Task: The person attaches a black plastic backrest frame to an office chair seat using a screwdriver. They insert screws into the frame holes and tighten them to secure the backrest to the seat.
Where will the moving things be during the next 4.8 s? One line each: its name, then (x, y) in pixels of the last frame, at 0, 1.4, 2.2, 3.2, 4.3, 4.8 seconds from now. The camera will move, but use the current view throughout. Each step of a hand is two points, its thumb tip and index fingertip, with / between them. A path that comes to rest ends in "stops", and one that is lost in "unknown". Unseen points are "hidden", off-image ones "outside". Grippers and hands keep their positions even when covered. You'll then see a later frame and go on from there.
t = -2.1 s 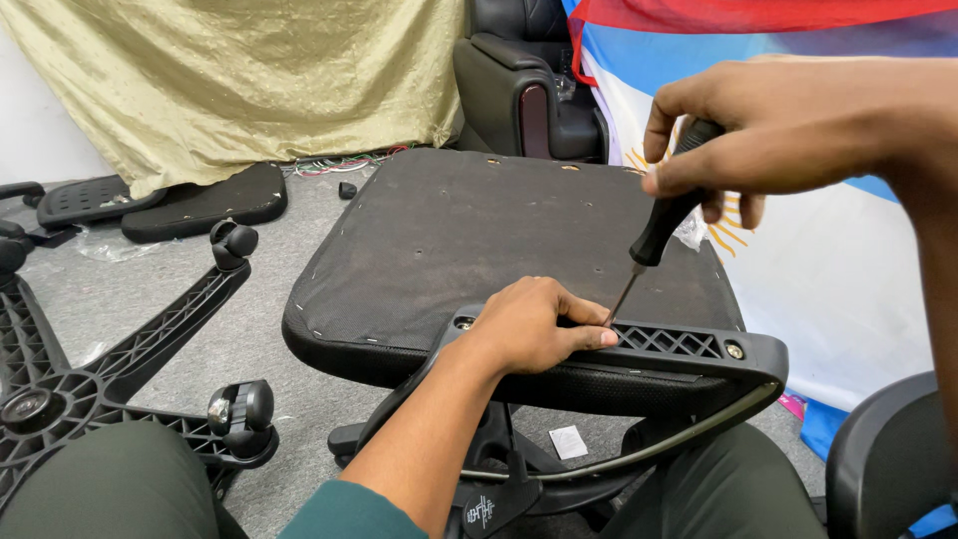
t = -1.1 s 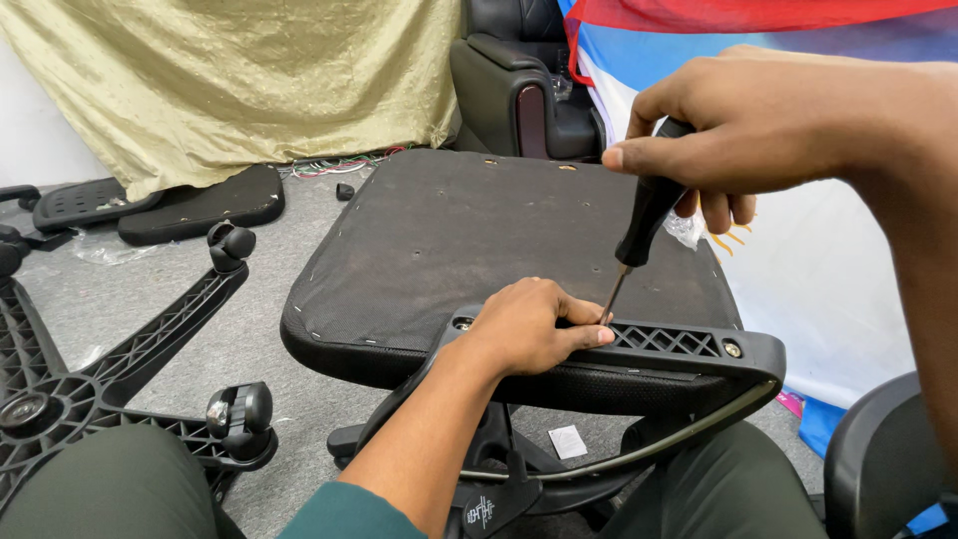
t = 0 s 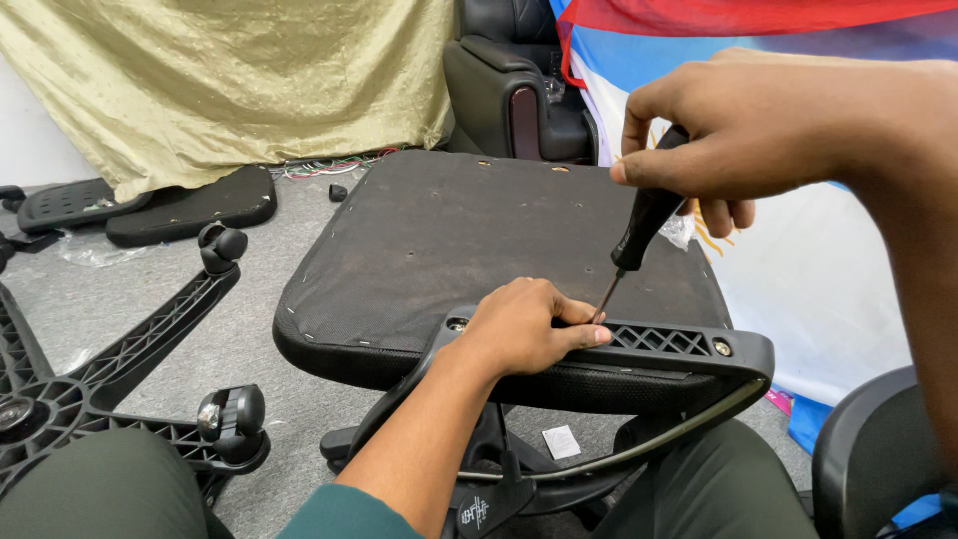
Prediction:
right hand: (633, 175)/(659, 170) (624, 195)/(649, 178) (643, 192)/(665, 185) (649, 201)/(668, 177) (629, 194)/(670, 185) (643, 188)/(676, 177)

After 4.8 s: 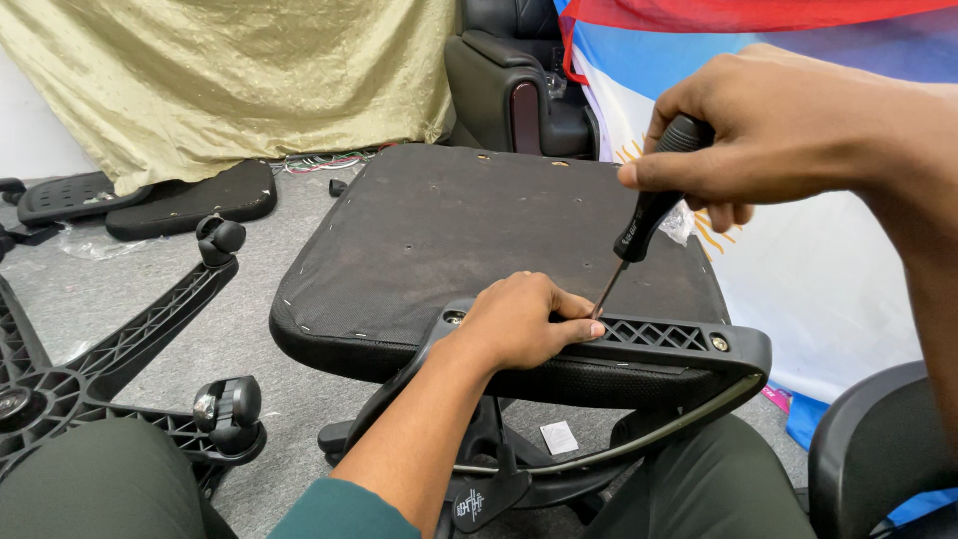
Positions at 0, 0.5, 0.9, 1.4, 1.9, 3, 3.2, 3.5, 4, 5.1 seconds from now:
black-handled screwdriver: (648, 219) (645, 220) (639, 216) (642, 217) (645, 219) (640, 236) (648, 227) (632, 218) (675, 234) (693, 236)
left hand: (602, 332)/(596, 318) (598, 332)/(595, 317) (598, 330)/(593, 315) (598, 335)/(593, 319) (600, 335)/(594, 319) (599, 336)/(597, 317) (599, 336)/(597, 317) (598, 332)/(596, 314) (597, 329)/(596, 314) (597, 353)/(592, 314)
right hand: (642, 183)/(675, 171) (644, 181)/(661, 167) (644, 182)/(664, 173) (634, 183)/(661, 165) (630, 185)/(667, 176) (606, 159)/(642, 190) (627, 116)/(659, 170) (616, 134)/(622, 154) (676, 217)/(705, 195) (702, 211)/(725, 208)

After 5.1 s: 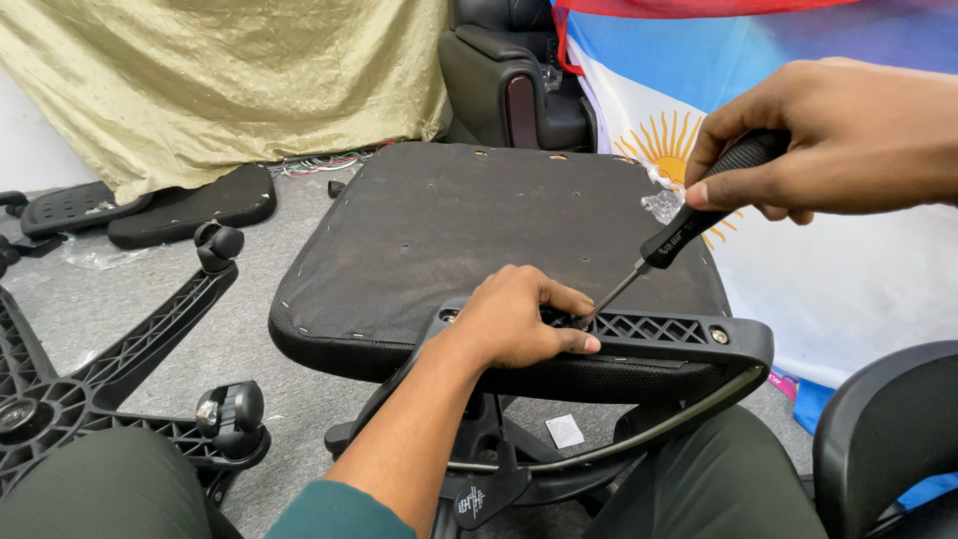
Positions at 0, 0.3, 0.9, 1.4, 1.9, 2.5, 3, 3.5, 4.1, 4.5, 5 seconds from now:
black-handled screwdriver: (684, 228) (683, 223) (682, 235) (689, 256) (682, 253) (685, 258) (690, 270) (685, 261) (680, 257) (675, 249) (668, 250)
black plastic chair frame with lattice bar: (603, 325) (609, 327) (595, 334) (589, 348) stops
black office chair seat: (495, 258) (495, 258) (501, 261) (516, 268) stops
left hand: (593, 350)/(587, 310) (604, 337)/(593, 315) (596, 332)/(584, 330) (597, 347)/(584, 340) (597, 349)/(580, 340) (595, 349)/(583, 330) (589, 349)/(584, 331) (588, 347)/(582, 330) (589, 346)/(585, 320) (590, 345)/(582, 326) (586, 342)/(579, 330)
right hand: (692, 202)/(716, 198) (695, 198)/(711, 195) (685, 175)/(716, 205) (693, 200)/(718, 229) (699, 193)/(716, 213) (699, 202)/(709, 217) (703, 207)/(726, 236) (696, 191)/(719, 215) (695, 183)/(718, 207) (681, 204)/(705, 210) (683, 205)/(703, 205)

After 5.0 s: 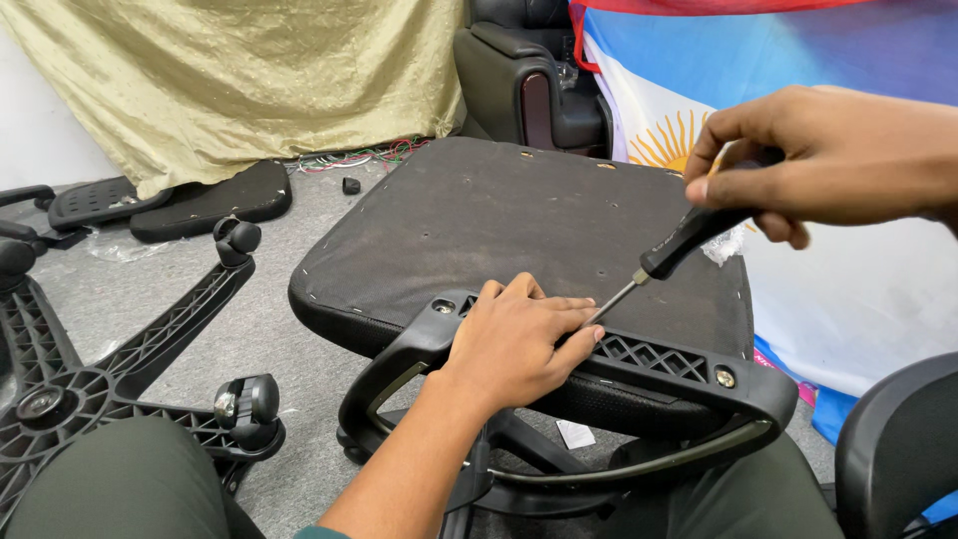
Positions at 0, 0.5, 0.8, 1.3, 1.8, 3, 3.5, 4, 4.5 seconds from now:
right hand: (697, 199)/(717, 198) (707, 177)/(731, 192) (708, 178)/(739, 198) (701, 175)/(725, 192) (714, 183)/(744, 203) (696, 175)/(732, 205) (702, 188)/(740, 209) (706, 188)/(729, 199) (702, 184)/(733, 204)

